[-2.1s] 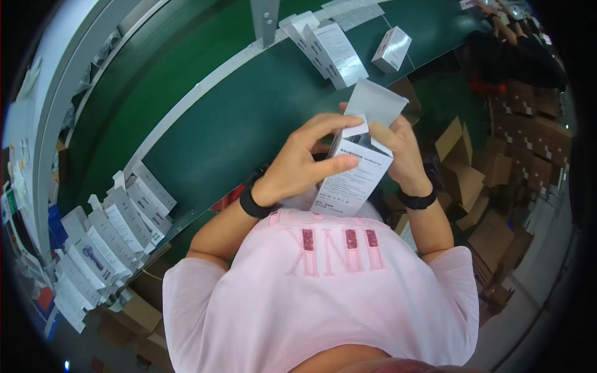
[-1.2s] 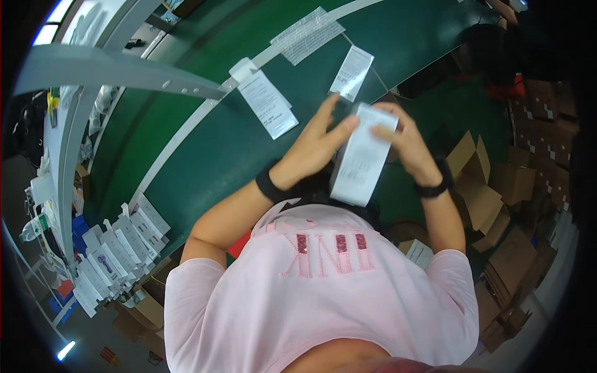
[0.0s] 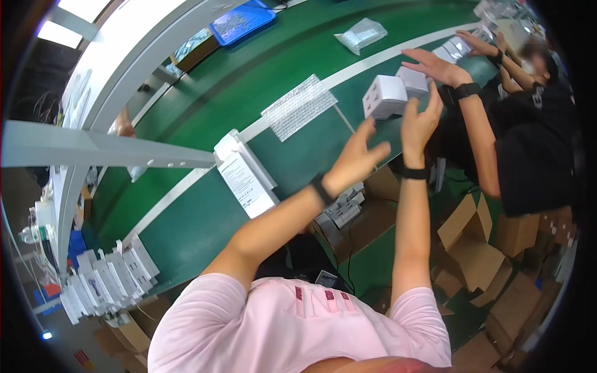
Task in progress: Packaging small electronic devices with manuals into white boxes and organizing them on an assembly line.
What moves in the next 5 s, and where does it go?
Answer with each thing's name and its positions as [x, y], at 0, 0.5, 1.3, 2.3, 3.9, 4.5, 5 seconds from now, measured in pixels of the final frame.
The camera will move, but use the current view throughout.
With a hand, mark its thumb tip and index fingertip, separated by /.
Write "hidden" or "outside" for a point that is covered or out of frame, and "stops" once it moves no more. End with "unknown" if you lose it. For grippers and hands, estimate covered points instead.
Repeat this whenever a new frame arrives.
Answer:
white product box: [245, 183] [245, 183] [245, 183] hidden [228, 251] [223, 286] [205, 286]
bubble-wrapped handheld fan: [362, 35] [359, 36] [237, 180] [167, 252] [327, 208] [252, 224] [192, 272]
left hand: [387, 151]/[370, 119] [224, 275]/[242, 255] [227, 241]/[206, 193] [181, 249]/[220, 263] [224, 230]/[238, 216] [184, 251]/[209, 250] [163, 259]/[181, 249]
right hand: [414, 99]/[433, 81] [327, 48]/[338, 27] [228, 238]/[244, 163] [156, 309]/[135, 279] [303, 175]/[305, 163] [169, 216]/[163, 193] [182, 301]/[176, 272]

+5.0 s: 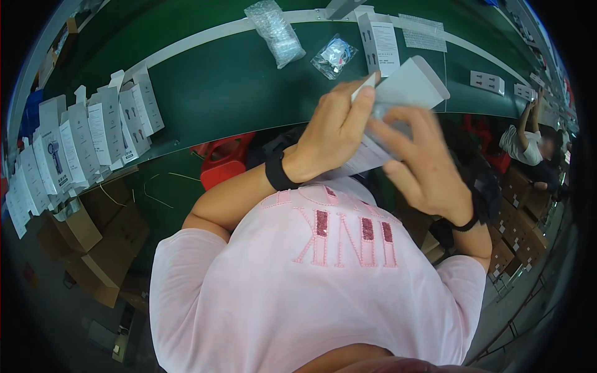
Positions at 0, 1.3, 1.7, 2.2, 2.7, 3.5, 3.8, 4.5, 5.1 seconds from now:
white product box: [371, 145] [292, 157] [284, 148] [315, 139] [369, 139] [446, 82] [449, 83] [458, 81] [458, 81]
white product box: [381, 45] [381, 45] [381, 45] [381, 45] [381, 45] [368, 45] [400, 71] [353, 87] [359, 65]
bubble-wrapped handheld fan: [387, 121] hidden [316, 108] hidden hidden hidden hidden hidden hidden
small clear accessory bag: [334, 56] [328, 116] hidden hidden hidden hidden hidden hidden hidden
left hand: [365, 87]/[375, 86] [292, 61]/[331, 87] [287, 131]/[275, 50] [319, 131]/[332, 87] [368, 129]/[382, 93] [380, 38]/[350, 27] [405, 64]/[389, 43] [348, 69]/[346, 75] [334, 58]/[359, 62]
right hand: [388, 159]/[382, 114] [337, 110]/[322, 106] [353, 106]/[345, 60] [363, 109]/[348, 80] [387, 145]/[383, 109] [459, 84]/[456, 81] [455, 80]/[472, 84] [383, 55]/[392, 36] [372, 46]/[374, 37]

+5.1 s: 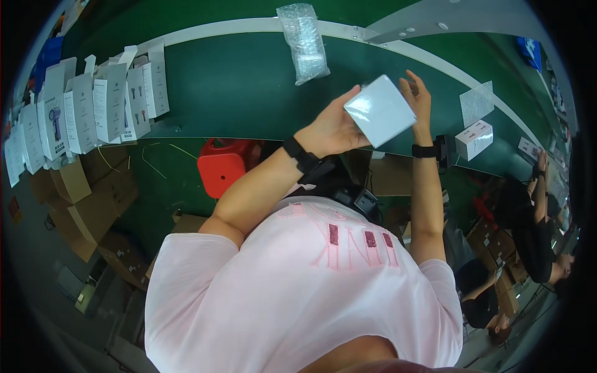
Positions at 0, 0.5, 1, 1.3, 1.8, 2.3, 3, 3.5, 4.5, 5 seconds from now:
white product box: [380, 111] [341, 126] [311, 110] [311, 110] [311, 110] [311, 110] [354, 130] [346, 163] [274, 134] [336, 156]
bubble-wrapped handheld fan: [304, 43] [304, 43] [292, 38] [253, 49] [293, 151] [404, 164] [410, 73] [481, 221] [302, 94] hidden
small clear accessory bag: hidden [386, 81] [386, 81] [386, 81] [386, 81] [386, 81] [386, 81] [386, 81] [376, 72] [402, 128]
left hand: [357, 87]/[382, 98] [349, 129]/[336, 86] [319, 69]/[285, 41] [286, 114]/[266, 43] [277, 203]/[318, 98] [342, 170]/[366, 133] [349, 83]/[360, 88] [401, 123]/[407, 138] [269, 77]/[285, 72] [351, 93]/[364, 96]
right hand: [401, 80]/[406, 71] [407, 72]/[411, 66] [295, 25]/outside [295, 30]/[300, 2] [350, 165]/[315, 157] [385, 156]/[444, 110] [443, 52]/[440, 43] [499, 160]/[492, 146] [374, 74]/[390, 70] [422, 103]/[419, 89]

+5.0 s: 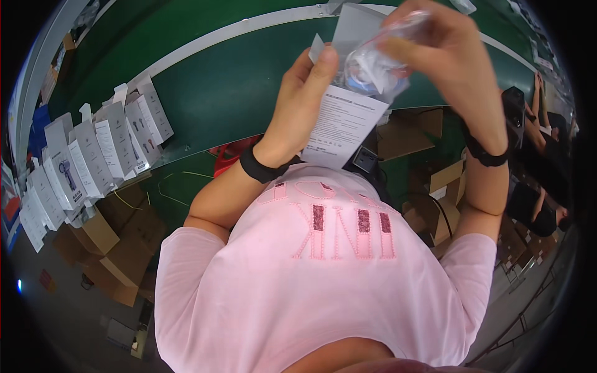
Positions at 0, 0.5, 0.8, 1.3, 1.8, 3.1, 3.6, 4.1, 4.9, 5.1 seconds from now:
white product box: [341, 126] [344, 157] [327, 157] [333, 159] [367, 155] [559, 128] stops
small clear accessory bag: [381, 63] [358, 114] hidden hidden hidden hidden hidden hidden hidden hidden
bubble-wrapped handheld fan: hidden hidden hidden hidden hidden outside [442, 72] [463, 109] [448, 118] [442, 121]
left hand: [330, 55]/[344, 58] [347, 82]/[361, 82] [346, 134]/[333, 66] [344, 141]/[345, 94] [362, 132]/[365, 92] [442, 308]/[446, 319] [433, 118]/[415, 54] [442, 134]/[449, 85] [396, 114]/[453, 134] [420, 120]/[458, 152]
right hand: [391, 41]/[386, 32] [399, 134]/[373, 128] [384, 127]/[374, 105] [387, 123]/[375, 85] [376, 147]/[384, 96] outside [428, 109]/[430, 67] [506, 177]/[551, 159] [492, 133]/[512, 128] [481, 143]/[497, 149]

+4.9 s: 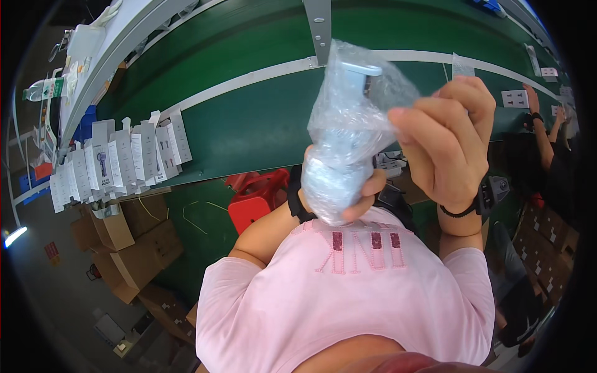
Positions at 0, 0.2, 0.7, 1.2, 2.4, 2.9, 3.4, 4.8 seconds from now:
bubble-wrapped handheld fan: [350, 131] [334, 132] [363, 105] [344, 96] [317, 99] stops
bunch of empty white boxes: hidden hidden hidden hidden [396, 163] [386, 149] [387, 155] [386, 148]
left hand: [311, 137]/[374, 150] [333, 140]/[366, 163] [349, 161]/[352, 115] [335, 125]/[339, 116] [395, 143]/[390, 139] [377, 142]/[365, 138] [391, 155]/[379, 142] [383, 131]/[373, 128]
right hand: [395, 131]/[399, 111] [375, 144]/[367, 137] [393, 130]/[392, 124] [440, 69]/[445, 60] [405, 260]/[415, 250] [397, 155]/[394, 162] [385, 166]/[388, 175] [408, 143]/[396, 140]

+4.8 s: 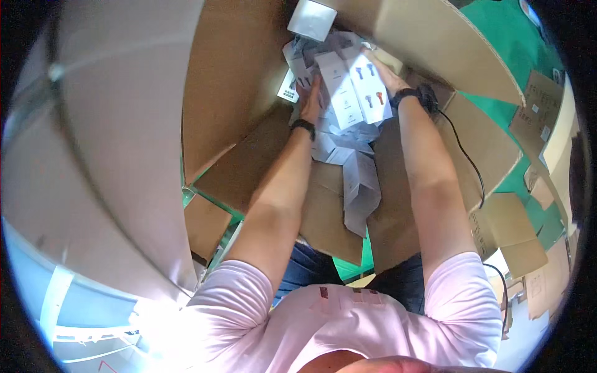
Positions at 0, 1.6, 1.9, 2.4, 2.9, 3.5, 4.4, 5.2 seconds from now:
bunch of empty white boxes: [353, 89] [106, 365] [97, 345] [86, 326] [95, 349] stops
white product box: hidden hidden hidden [133, 323] [126, 317] [126, 317] [126, 317] [185, 256]
bubble-wrapped handheld fan: hidden [136, 277] [136, 277] [136, 277] [148, 258] [120, 353] [115, 358] [154, 331]
left hand: [318, 73]/[314, 75] [101, 260]/[117, 219] [100, 254]/[120, 211] [146, 289]/[143, 275] [148, 250]/[156, 257] [140, 353]/[126, 333] [145, 354]/[121, 340] [155, 264]/[161, 254]
right hand: [375, 46]/[361, 55] [56, 311]/[55, 252] [61, 218]/[79, 186] [63, 108]/[97, 41] unknown

